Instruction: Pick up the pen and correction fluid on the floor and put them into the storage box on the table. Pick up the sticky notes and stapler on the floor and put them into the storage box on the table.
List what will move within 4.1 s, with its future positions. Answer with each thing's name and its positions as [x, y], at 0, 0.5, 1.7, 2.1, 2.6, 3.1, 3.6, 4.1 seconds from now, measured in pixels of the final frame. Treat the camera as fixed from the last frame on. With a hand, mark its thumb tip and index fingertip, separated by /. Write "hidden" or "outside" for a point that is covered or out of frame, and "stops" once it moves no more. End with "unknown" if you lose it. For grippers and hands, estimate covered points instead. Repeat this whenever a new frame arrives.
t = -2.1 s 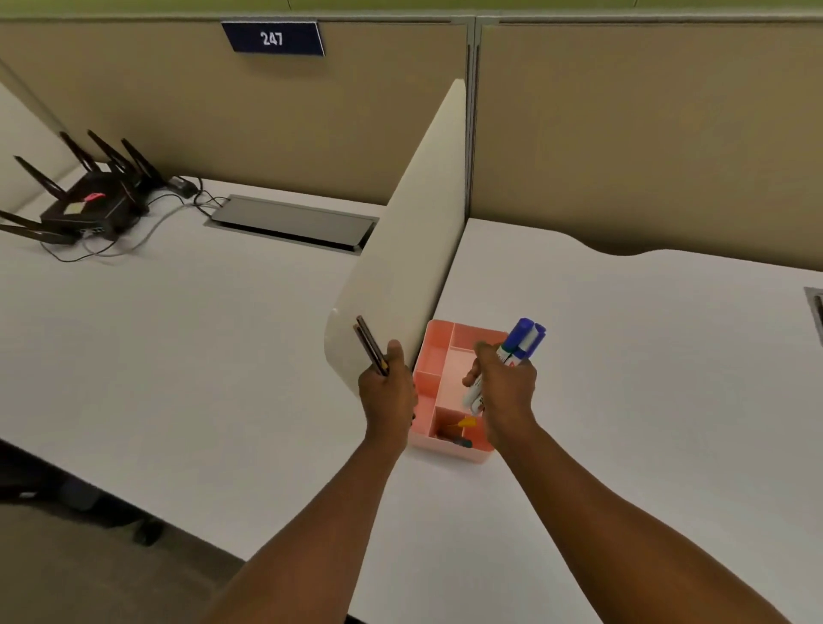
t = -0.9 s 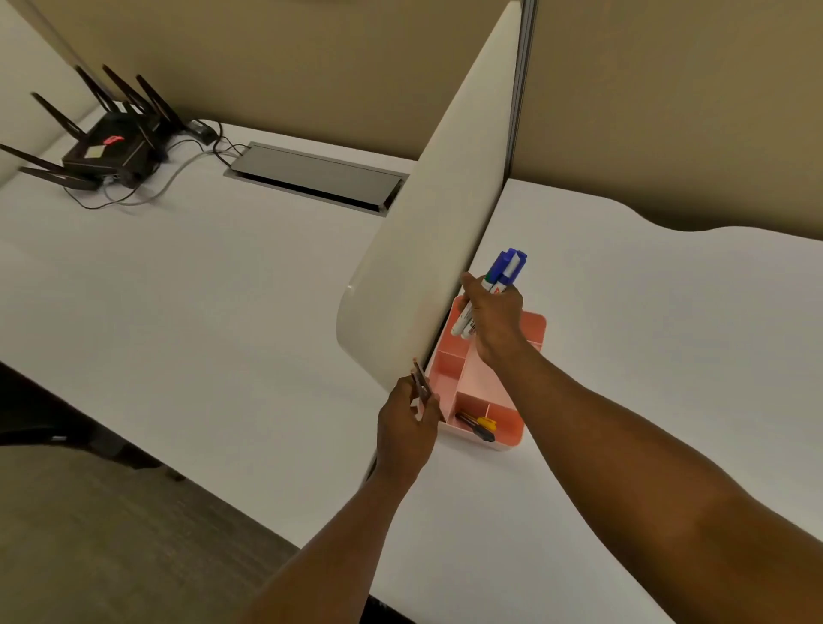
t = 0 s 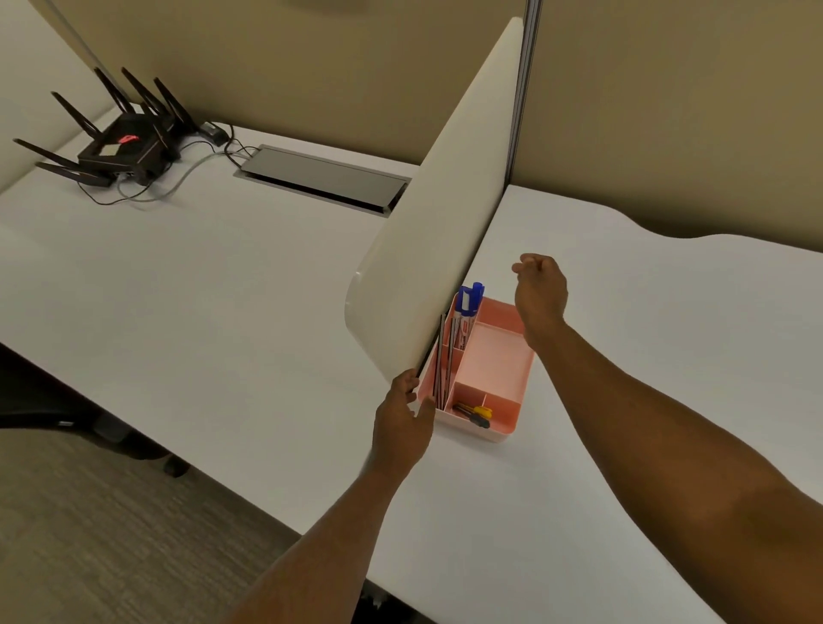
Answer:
left hand: [431, 396]/[416, 370] [420, 431]/[413, 404] outside outside outside outside outside outside
right hand: [530, 261]/[521, 258] [548, 370]/[528, 377] outside outside outside outside outside outside

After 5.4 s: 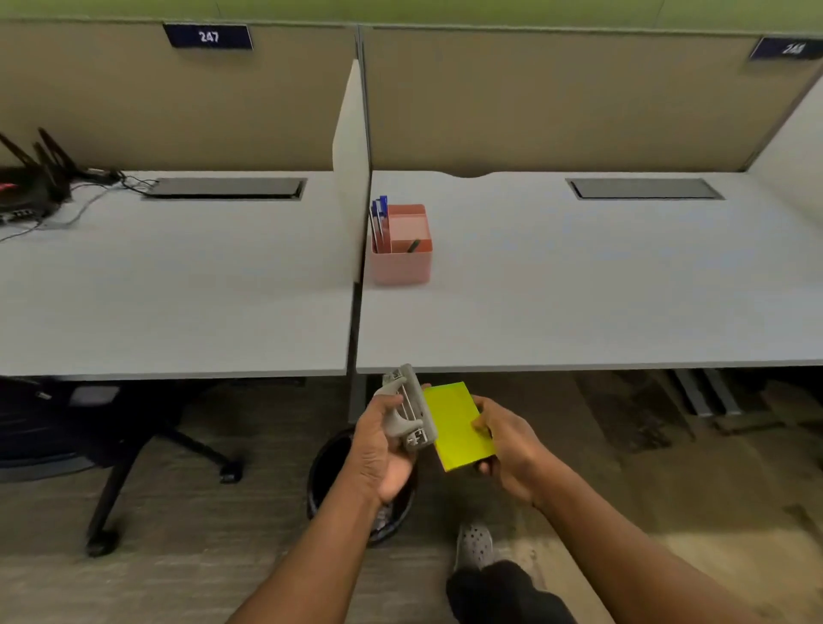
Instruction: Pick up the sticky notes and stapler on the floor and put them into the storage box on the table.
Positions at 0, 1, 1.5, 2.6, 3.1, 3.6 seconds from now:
yellow sticky note pad: [458, 425] [429, 200] [404, 186] [408, 196] stops
grey hole punch (stapler): [409, 408] [387, 218] [386, 229] [398, 212] [410, 215] [415, 222]
left hand: [408, 399]/[418, 383] [384, 210]/[384, 210] [385, 220]/[381, 224] [400, 201]/[393, 203] [418, 204]/[402, 210] [413, 219]/[407, 226]
right hand: [476, 420]/[455, 405] [441, 192]/[439, 187] [414, 185]/[410, 164] [410, 200]/[415, 211] [416, 208]/[415, 207] [409, 212]/[411, 207]

